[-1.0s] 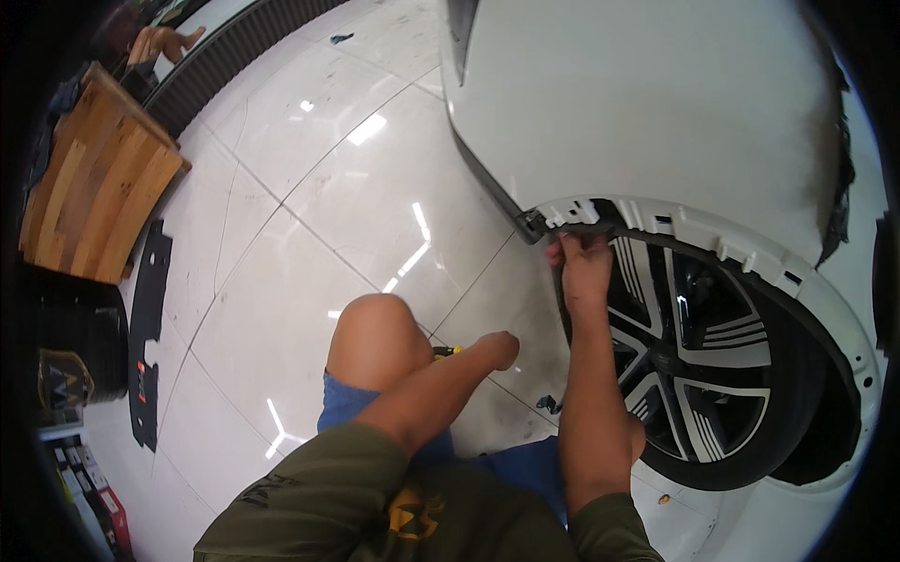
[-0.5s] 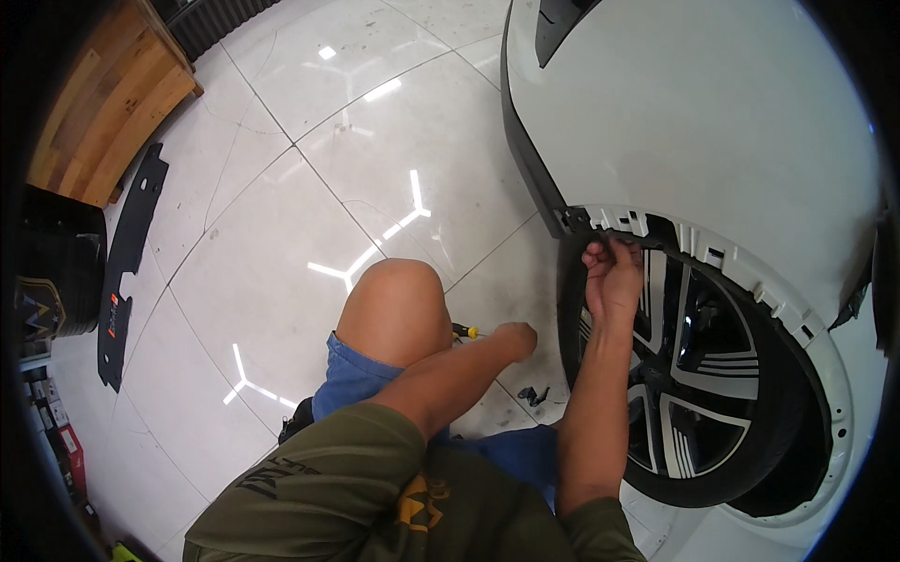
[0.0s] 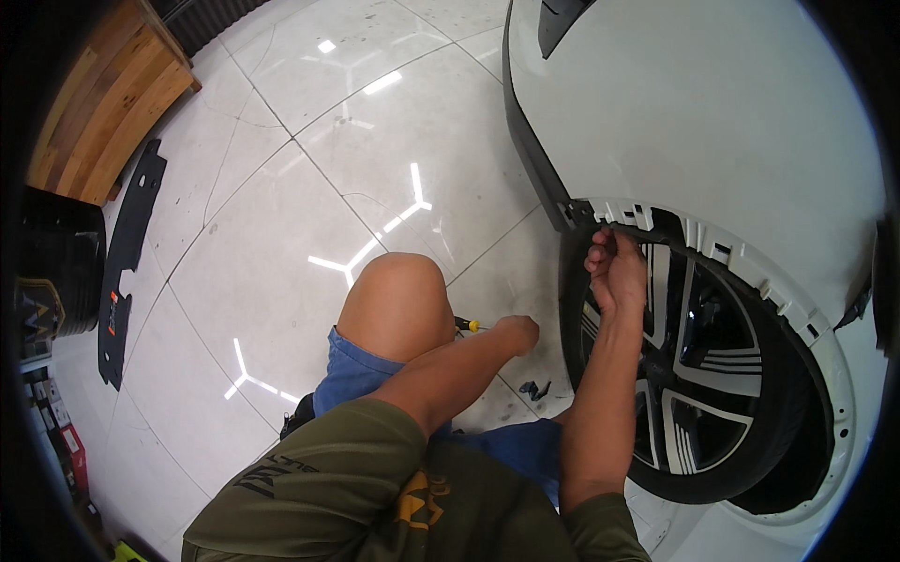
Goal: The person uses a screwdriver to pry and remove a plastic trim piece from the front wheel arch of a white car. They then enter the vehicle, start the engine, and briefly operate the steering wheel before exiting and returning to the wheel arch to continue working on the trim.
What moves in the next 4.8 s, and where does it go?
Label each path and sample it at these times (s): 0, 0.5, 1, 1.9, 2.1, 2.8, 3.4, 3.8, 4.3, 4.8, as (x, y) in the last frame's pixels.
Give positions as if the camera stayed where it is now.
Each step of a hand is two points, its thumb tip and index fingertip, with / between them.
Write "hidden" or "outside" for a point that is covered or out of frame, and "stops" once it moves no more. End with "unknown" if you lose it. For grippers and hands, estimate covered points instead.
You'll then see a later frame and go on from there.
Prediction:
yellow and black screwdriver: (475, 327) (474, 328) (452, 316) hidden hidden (550, 344) stops
right hand: (614, 231)/(613, 226) (619, 228)/(618, 220) (619, 227)/(618, 223) (597, 222)/(598, 213) (608, 240)/(600, 229) (595, 223)/(594, 220) (598, 222)/(596, 221) (603, 224)/(597, 220) (611, 227)/(605, 224) (599, 229)/(600, 219)

